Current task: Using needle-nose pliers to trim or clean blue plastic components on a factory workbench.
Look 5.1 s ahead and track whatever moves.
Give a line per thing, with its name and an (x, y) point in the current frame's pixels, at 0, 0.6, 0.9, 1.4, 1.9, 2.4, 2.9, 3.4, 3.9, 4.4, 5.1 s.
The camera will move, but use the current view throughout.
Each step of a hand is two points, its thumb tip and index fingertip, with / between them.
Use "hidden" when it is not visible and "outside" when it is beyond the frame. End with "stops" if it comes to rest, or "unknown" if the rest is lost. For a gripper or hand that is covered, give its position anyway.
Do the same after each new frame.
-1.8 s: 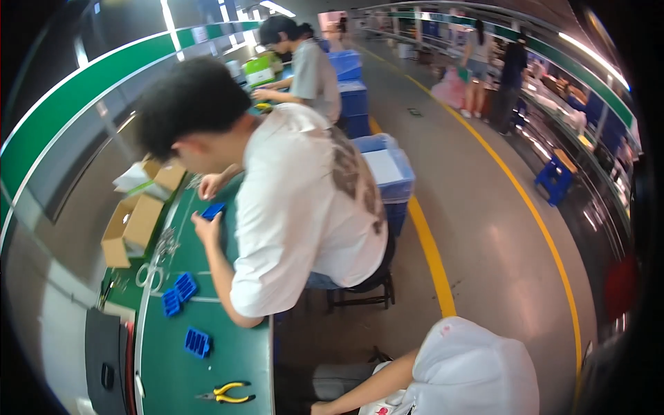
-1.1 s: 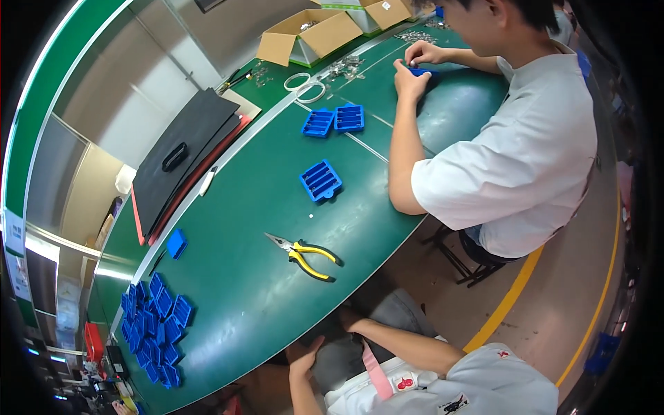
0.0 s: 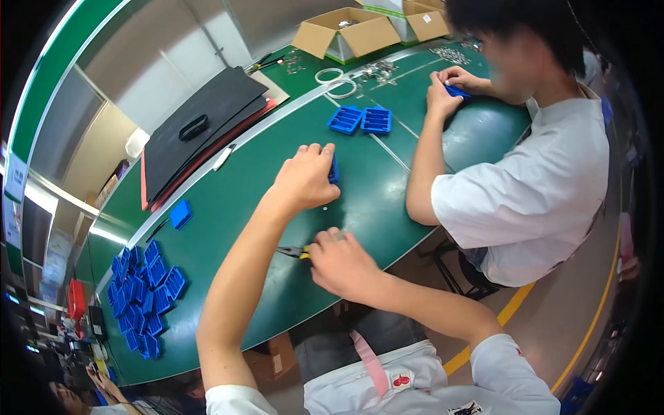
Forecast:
yellow-handled needle-nose pliers: (307, 253) (236, 247) (237, 259) (240, 258) (239, 259) (241, 260) (244, 261) (239, 267) (240, 267) (251, 267) (239, 256)
blue plastic battery holder: (331, 169) (183, 249) (184, 255) (190, 252) (191, 253) (192, 253) (197, 250) (196, 253) (196, 254) (161, 267) (194, 245)
left hand: (326, 188)/(329, 151) (199, 249)/(186, 234) (195, 252)/(184, 238) (202, 251)/(189, 237) (202, 251)/(190, 236) (202, 250)/(191, 236) (200, 252)/(195, 240) (208, 254)/(194, 238) (208, 253)/(194, 237) (171, 265)/(159, 255) (208, 241)/(193, 226)
right hand: (318, 268)/(321, 255) (242, 257)/(249, 261) (245, 268)/(243, 267) (249, 269)/(250, 269) (247, 269)/(247, 268) (249, 268)/(252, 271) (253, 267)/(259, 275) (251, 276)/(252, 279) (254, 278)/(254, 278) (265, 278)/(267, 282) (251, 265)/(250, 266)

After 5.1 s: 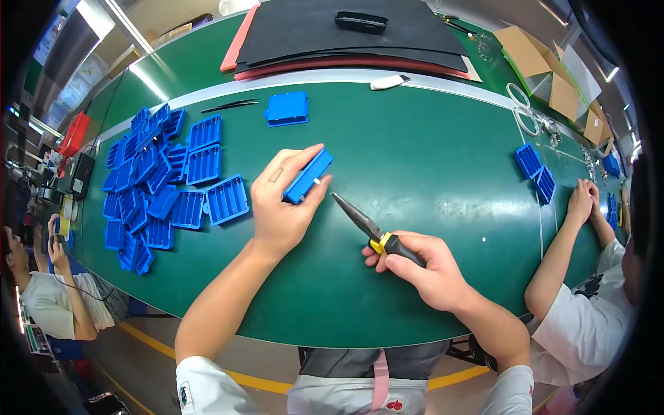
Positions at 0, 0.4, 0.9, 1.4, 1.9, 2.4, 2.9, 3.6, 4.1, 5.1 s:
yellow-handled needle-nose pliers: (381, 241) (371, 250) (371, 253) (378, 244) (376, 245) (371, 249) (373, 248) (410, 208) stops
blue plastic battery holder: (308, 176) (319, 187) (325, 188) (315, 186) (316, 190) (317, 195) (301, 181) (399, 370) (409, 380) (388, 357)
left hand: (326, 179)/(322, 147) (338, 191)/(335, 154) (338, 190)/(337, 156) (321, 183)/(331, 159) (328, 190)/(326, 163) (328, 195)/(329, 170) (307, 189)/(324, 163) (364, 390)/(376, 382) (376, 403)/(365, 364) (372, 360)/(372, 333)
right hand: (386, 260)/(373, 253) (381, 270)/(374, 270) (374, 274)/(375, 275) (381, 264)/(371, 264) (380, 269)/(375, 270) (376, 271)/(372, 269) (380, 275)/(375, 266) (402, 299)/(388, 278) (397, 391)/(407, 374) (393, 368)/(386, 344)

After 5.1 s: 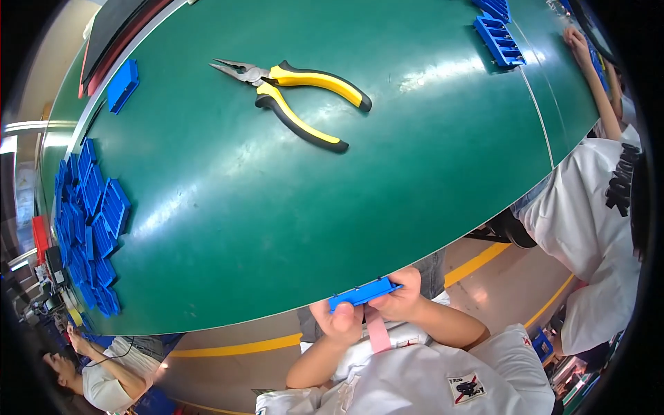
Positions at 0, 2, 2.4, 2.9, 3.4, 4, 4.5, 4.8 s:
yellow-handled needle-nose pliers: (282, 90) (282, 90) (282, 90) (282, 90) (282, 90) (254, 61) (217, 147) (210, 154)
blue plastic battery holder: (364, 294) (368, 299) (369, 306) (370, 315) (357, 336) (150, 127) (140, 154) (140, 158)
left hand: (340, 307)/(337, 266) (340, 319)/(349, 279) (336, 315)/(355, 288) (332, 311)/(344, 307) (353, 355)/(346, 347) (165, 127)/(151, 114) (159, 144)/(133, 132) (159, 148)/(138, 136)
right hand: (369, 311)/(358, 275) (370, 304)/(361, 288) (370, 303)/(364, 291) (364, 301)/(361, 298) (354, 324)/(336, 310) (266, 85)/(286, 68) (243, 168)/(242, 163) (233, 175)/(245, 174)

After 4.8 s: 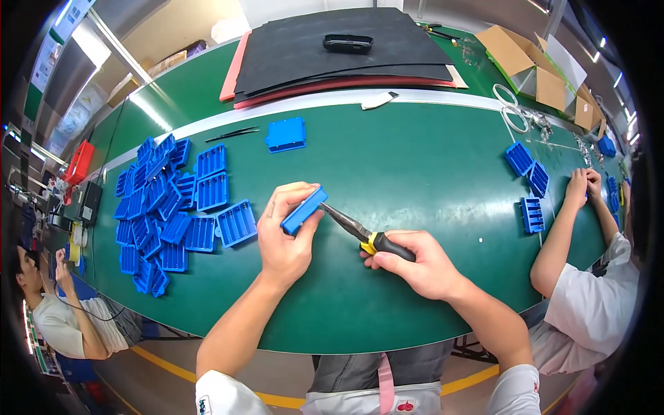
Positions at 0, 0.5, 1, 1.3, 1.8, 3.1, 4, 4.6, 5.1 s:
yellow-handled needle-nose pliers: (371, 241) (371, 241) (370, 243) (369, 244) (370, 250) (377, 242) (413, 198) stops
blue plastic battery holder: (304, 210) (303, 210) (304, 210) (301, 209) (307, 207) (302, 211) (360, 306) (386, 346) (391, 355)
left hand: (321, 211)/(314, 195) (318, 210)/(312, 195) (316, 209)/(312, 193) (315, 209)/(310, 195) (323, 211)/(315, 186) (318, 214)/(318, 194) (344, 385)/(352, 366) (379, 352)/(373, 343) (388, 367)/(368, 330)
right hand: (376, 258)/(374, 258) (375, 257)/(376, 260) (374, 260)/(375, 264) (373, 262)/(375, 269) (377, 268)/(371, 269) (384, 258)/(393, 257) (379, 373)/(369, 374) (383, 360)/(388, 333) (397, 370)/(393, 337)

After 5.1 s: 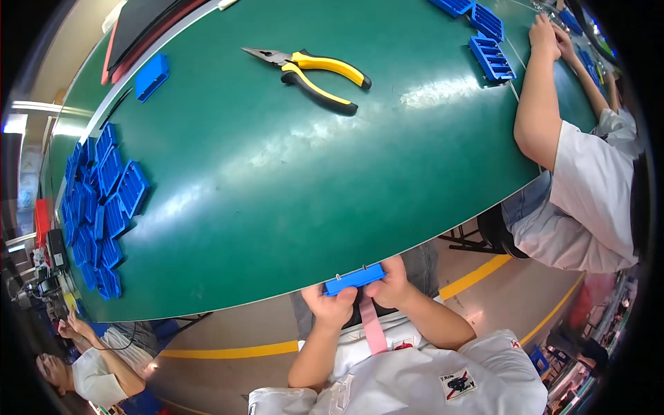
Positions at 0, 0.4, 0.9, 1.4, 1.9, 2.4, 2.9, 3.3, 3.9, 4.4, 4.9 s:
blue plastic battery holder: (354, 279) (354, 286) (352, 286) (344, 280) (351, 287) (357, 288) (357, 293) (360, 297) (361, 301) (347, 323) (128, 285)
left hand: (352, 296)/(321, 252) (349, 291)/(318, 254) (318, 308)/(339, 266) (300, 300)/(327, 260) (310, 308)/(335, 259) (327, 309)/(348, 275) (330, 310)/(344, 277) (328, 305)/(356, 282) (338, 306)/(349, 294) (356, 336)/(339, 299) (124, 288)/(124, 285)
right hand: (363, 300)/(349, 254) (366, 303)/(350, 257) (359, 288)/(346, 279) (347, 279)/(331, 268) (351, 288)/(339, 280) (357, 293)/(348, 275) (358, 296)/(353, 276) (359, 299)/(356, 284) (364, 293)/(356, 289) (358, 338)/(344, 303) (369, 276)/(372, 287)

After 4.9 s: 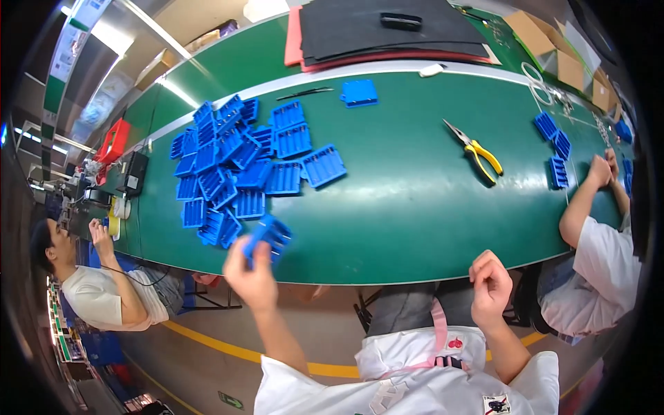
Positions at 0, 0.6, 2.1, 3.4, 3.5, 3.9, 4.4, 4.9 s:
yellow-handled needle-nose pliers: (474, 150) (474, 150) (462, 153) (448, 132) (452, 132) (478, 145) (469, 173) (482, 158)
blue plastic battery holder: (267, 240) (186, 161) hidden hidden hidden hidden hidden hidden
blue plastic battery holder: (546, 126) (546, 126) (546, 126) (516, 104) (486, 108) (416, 142) (417, 139) (436, 152)
left hand: (264, 240)/(257, 237) (182, 150)/(179, 154) (445, 197)/(451, 176) (518, 112)/(513, 104) (486, 113)/(481, 104) (423, 147)/(422, 131) (421, 142)/(423, 129) (435, 160)/(435, 145)
right hand: (477, 280)/(481, 284) (443, 250)/(438, 251) (464, 184)/(467, 175) (438, 157)/(448, 139) (445, 150)/(453, 136) (474, 157)/(471, 168) (471, 184)/(463, 194) (484, 169)/(474, 177)

